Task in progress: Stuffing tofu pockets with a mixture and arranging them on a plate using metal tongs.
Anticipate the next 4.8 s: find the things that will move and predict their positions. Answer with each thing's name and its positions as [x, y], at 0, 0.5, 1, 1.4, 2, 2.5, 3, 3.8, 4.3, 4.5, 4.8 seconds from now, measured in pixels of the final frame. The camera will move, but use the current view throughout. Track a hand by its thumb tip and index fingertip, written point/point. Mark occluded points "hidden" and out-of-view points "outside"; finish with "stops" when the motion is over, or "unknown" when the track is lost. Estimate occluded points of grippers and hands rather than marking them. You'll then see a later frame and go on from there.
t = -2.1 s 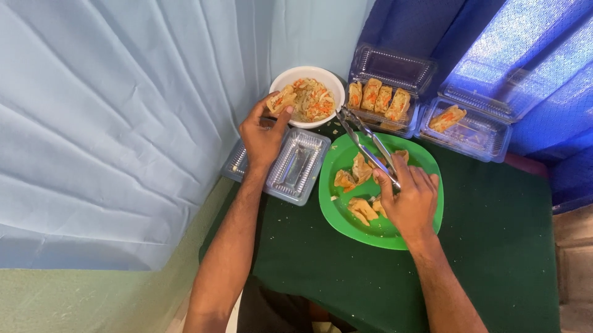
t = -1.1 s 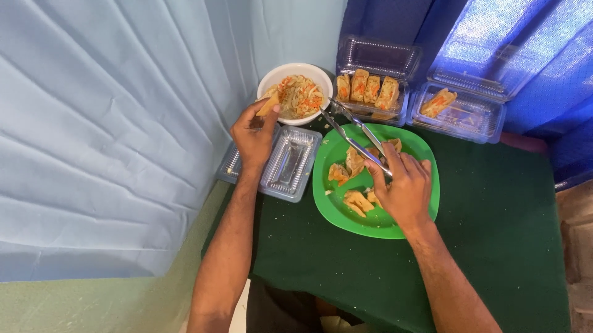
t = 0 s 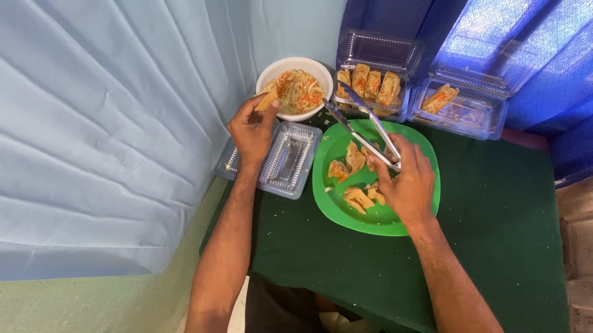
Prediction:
metal tongs: [363, 126] [366, 123] [370, 119] [379, 113] [371, 119] [359, 127] [331, 96] [329, 77] [312, 94] [305, 98] [300, 93]
fried tofu pocket: [268, 96] [268, 97] [268, 97] [267, 98] [264, 95] [259, 95] [253, 96] [253, 96] [262, 99] stops
left hand: [278, 100]/[269, 91] [278, 99]/[269, 91] [278, 100]/[269, 92] [277, 99]/[268, 91] [274, 98]/[265, 90] [266, 99]/[257, 90] [261, 104]/[247, 90] [261, 103]/[238, 88] [270, 107]/[242, 84] [274, 108]/[248, 85] [267, 107]/[261, 95]
right hand: [369, 159]/[390, 135] [389, 161]/[395, 159] [382, 151]/[399, 159] [381, 150]/[399, 156] [379, 151]/[396, 129] [376, 155]/[385, 136] [357, 98]/[347, 89] [346, 88]/[349, 68] [333, 91]/[333, 85] [331, 89]/[319, 91] [330, 83]/[318, 84]

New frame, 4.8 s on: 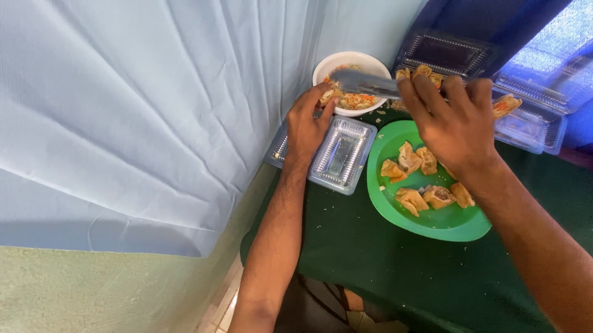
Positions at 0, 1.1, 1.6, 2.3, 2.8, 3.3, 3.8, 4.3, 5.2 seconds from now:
metal tongs: [385, 87] [426, 94] [444, 127] [455, 134] [458, 132] [458, 133] [458, 132] [456, 132] [445, 135]
left hand: [334, 99]/[331, 86] [338, 97]/[333, 87] [339, 99]/[328, 93] [342, 98]/[330, 83] [341, 99]/[329, 84] [341, 100]/[330, 85] [344, 96]/[333, 82] [346, 94]/[338, 92] [328, 93]/[324, 86]
right hand: [419, 80]/[410, 80] [440, 119]/[456, 103] [461, 161]/[482, 139] [464, 165]/[490, 145] [468, 164]/[493, 145] [469, 163]/[493, 145] [470, 163]/[493, 145] [467, 164]/[489, 144] [459, 162]/[479, 140]

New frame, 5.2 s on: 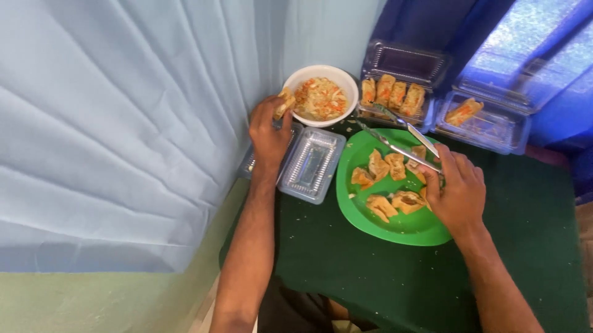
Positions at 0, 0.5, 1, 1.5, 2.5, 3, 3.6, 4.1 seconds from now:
metal tongs: [406, 142] [352, 110] [330, 106] [346, 99] [345, 103] [360, 105] [342, 103] [355, 99]
left hand: [290, 107]/[285, 100] [288, 108]/[271, 98] [287, 109]/[269, 97] [286, 109]/[268, 94] [285, 107]/[285, 94] [289, 107]/[281, 96] [291, 109]/[277, 94] [290, 111]/[275, 92]
right hand: [419, 168]/[436, 147] [361, 125]/[371, 107] [335, 114]/[342, 98] [359, 111]/[369, 98] [362, 119]/[373, 104] [370, 121]/[382, 104] [350, 113]/[361, 99] [373, 112]/[378, 103]

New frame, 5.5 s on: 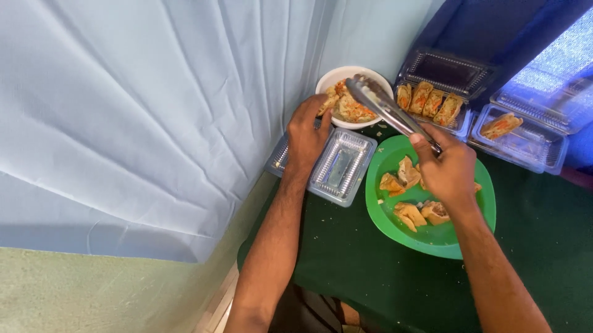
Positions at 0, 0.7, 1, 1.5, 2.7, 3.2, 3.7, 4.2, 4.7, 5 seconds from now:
metal tongs: [393, 113] [413, 129] [416, 133] [412, 141] [418, 141] [420, 143] [417, 146] [419, 146] [417, 145] [421, 140]
fried tofu pocket: [328, 101] [325, 100] [324, 98] [328, 102] [329, 106] [334, 107] [338, 105] [340, 106] [342, 106] [345, 107]
left hand: [332, 108]/[328, 94] [327, 104]/[323, 94] [326, 103]/[325, 93] [331, 107]/[327, 94] [331, 110]/[326, 89] [343, 111]/[334, 92] [342, 108]/[339, 95] [345, 111]/[340, 96] [347, 111]/[347, 96] [348, 113]/[346, 97]
right hand: [409, 138]/[414, 128] [430, 160]/[441, 146] [433, 165]/[444, 151] [428, 170]/[444, 152] [432, 168]/[449, 152] [434, 169]/[452, 151] [430, 171]/[447, 153] [429, 171]/[448, 153] [427, 170]/[447, 152] [432, 169]/[451, 152]

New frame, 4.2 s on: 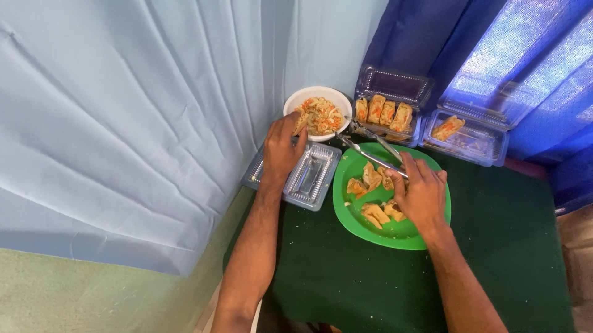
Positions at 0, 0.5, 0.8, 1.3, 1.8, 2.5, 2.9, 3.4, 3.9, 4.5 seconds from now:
left hand: [306, 125]/[300, 112] [308, 125]/[305, 112] [309, 126]/[304, 113] [310, 129]/[306, 116] [310, 128]/[304, 116] [300, 126]/[292, 113] [300, 129]/[296, 115] [310, 127]/[299, 121] [310, 124]/[299, 120] [308, 132]/[289, 117]

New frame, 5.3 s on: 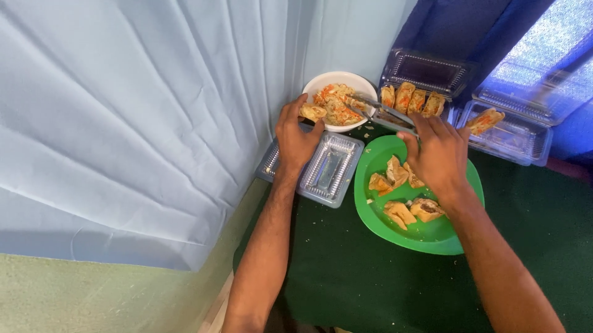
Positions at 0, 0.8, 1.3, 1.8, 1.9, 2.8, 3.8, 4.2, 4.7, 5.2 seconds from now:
metal tongs: [389, 117] [367, 93] [366, 91] [358, 93] [358, 93] [374, 98] [367, 120] [363, 125] [384, 101] [382, 111]
right hand: [399, 132]/[412, 116] [377, 93]/[384, 93] [379, 93]/[382, 91] [379, 90]/[371, 82] [381, 91]/[372, 82] [389, 110]/[395, 98] [383, 132]/[390, 117] [374, 135]/[383, 121] [394, 123]/[411, 103] [391, 130]/[405, 114]

